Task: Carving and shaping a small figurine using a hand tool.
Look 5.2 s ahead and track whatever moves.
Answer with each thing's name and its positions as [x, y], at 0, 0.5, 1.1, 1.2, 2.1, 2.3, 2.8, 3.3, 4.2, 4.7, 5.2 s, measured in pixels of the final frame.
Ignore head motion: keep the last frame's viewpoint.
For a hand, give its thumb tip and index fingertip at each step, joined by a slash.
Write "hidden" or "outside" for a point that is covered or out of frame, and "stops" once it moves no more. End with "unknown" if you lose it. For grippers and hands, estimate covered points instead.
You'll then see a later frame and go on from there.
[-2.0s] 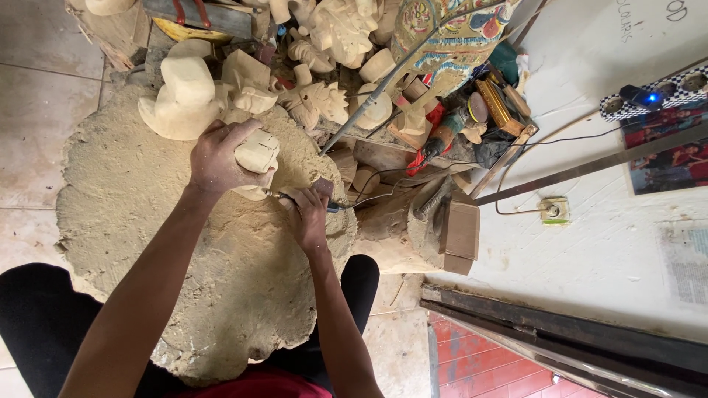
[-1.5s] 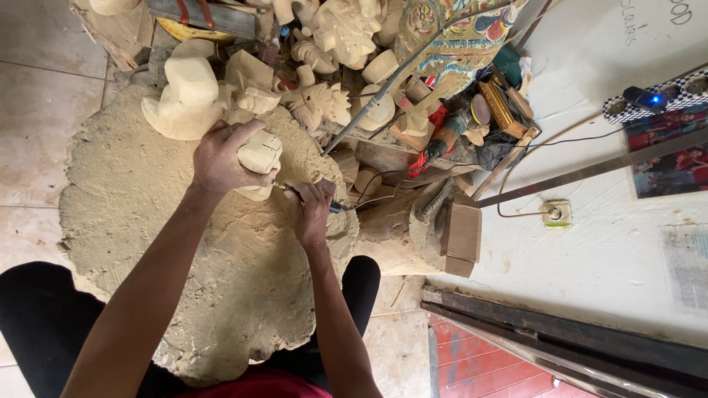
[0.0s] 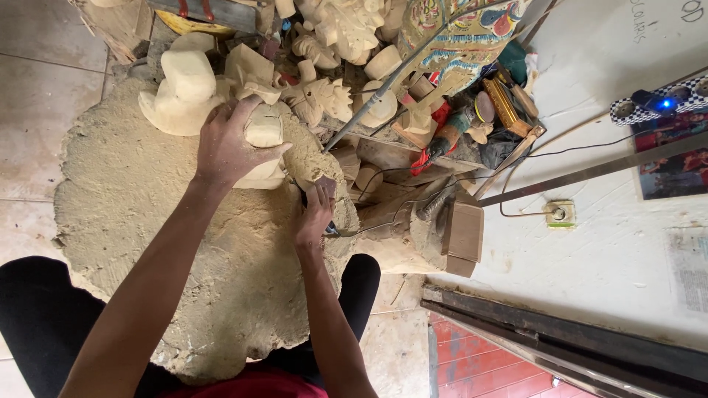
right hand: [289, 186]/[301, 196] [287, 188]/[292, 183] [293, 186]/[298, 185] [290, 187]/[295, 185] [293, 184]/[299, 181] [293, 184]/[298, 181] [280, 192]/[286, 187] [294, 183]/[299, 182] [289, 187]/[297, 189] [289, 193]/[292, 189] [294, 183]/[300, 183]

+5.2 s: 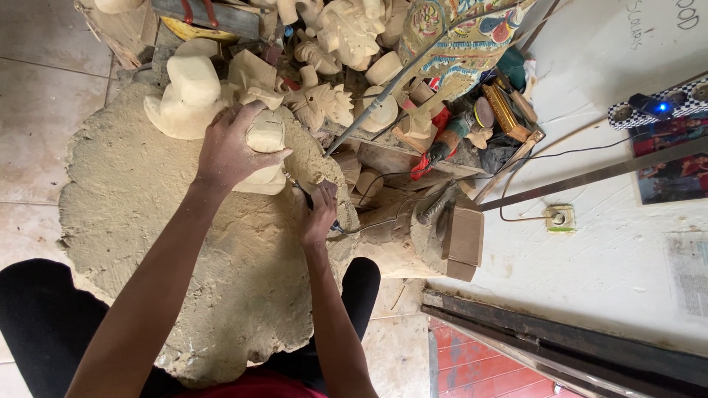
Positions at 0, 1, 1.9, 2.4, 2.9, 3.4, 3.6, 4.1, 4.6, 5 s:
left hand: [287, 153]/[268, 105] [281, 139]/[254, 93] [286, 138]/[271, 90] [282, 143]/[267, 97] [284, 144]/[269, 98] [283, 143]/[268, 96] [283, 142]/[267, 95] [283, 149]/[269, 103] [279, 147]/[264, 102] [280, 146]/[262, 99]

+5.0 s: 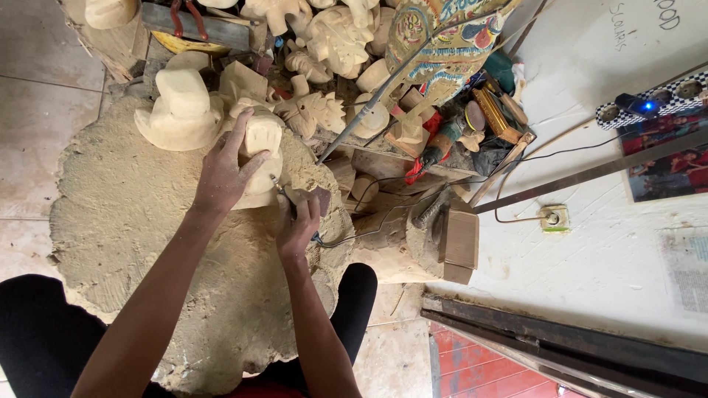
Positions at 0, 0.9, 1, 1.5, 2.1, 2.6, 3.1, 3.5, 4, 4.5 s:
left hand: [270, 154]/[251, 108] [268, 142]/[254, 102] [269, 140]/[251, 96] [272, 152]/[244, 111] [267, 150]/[239, 111] [269, 146]/[241, 107] [274, 147]/[250, 108] [273, 146]/[246, 107] [281, 154]/[250, 113] [268, 153]/[238, 116]

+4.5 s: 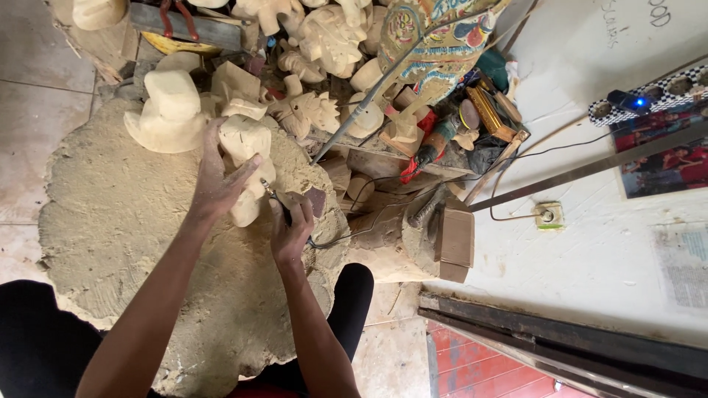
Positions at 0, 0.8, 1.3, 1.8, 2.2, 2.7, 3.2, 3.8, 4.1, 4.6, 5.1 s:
left hand: [261, 153]/[230, 116] [272, 162]/[243, 120] [273, 164]/[245, 119] [266, 152]/[237, 106] [264, 149]/[235, 105] [268, 154]/[241, 111] [266, 168]/[249, 120] [266, 169]/[255, 122] [266, 163]/[248, 117] [261, 157]/[232, 117] [275, 154]/[254, 115]
right hand: [271, 197]/[276, 194] [270, 200]/[275, 196] [271, 202]/[276, 197] [265, 205]/[270, 199] [274, 199]/[277, 193] [277, 198]/[280, 193] [284, 190]/[287, 186] [274, 197]/[279, 193] [280, 195]/[283, 191] [275, 194]/[279, 188] [271, 201]/[276, 194]

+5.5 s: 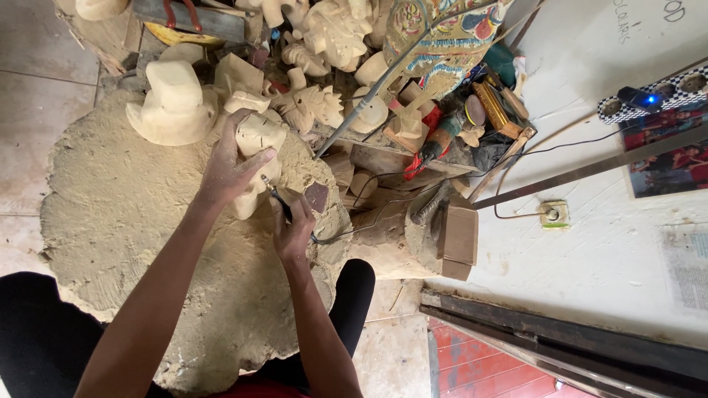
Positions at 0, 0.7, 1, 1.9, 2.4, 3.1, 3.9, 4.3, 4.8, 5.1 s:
black corded rotary carving tool: [287, 209] [281, 214] [286, 211] [285, 204] [286, 206] [286, 209] [296, 197] [294, 195] [296, 199] [299, 201]

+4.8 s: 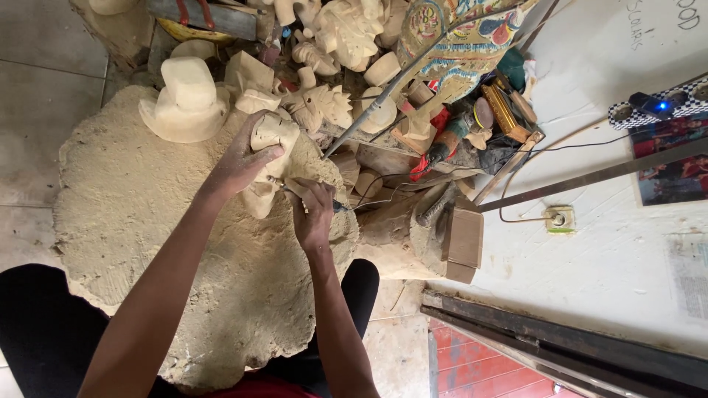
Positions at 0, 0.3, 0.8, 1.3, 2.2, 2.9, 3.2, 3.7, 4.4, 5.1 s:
left hand: [278, 151]/[268, 113] [280, 152]/[268, 114] [286, 162]/[275, 120] [278, 159]/[268, 120] [278, 153]/[268, 114] [274, 148]/[265, 111] stops

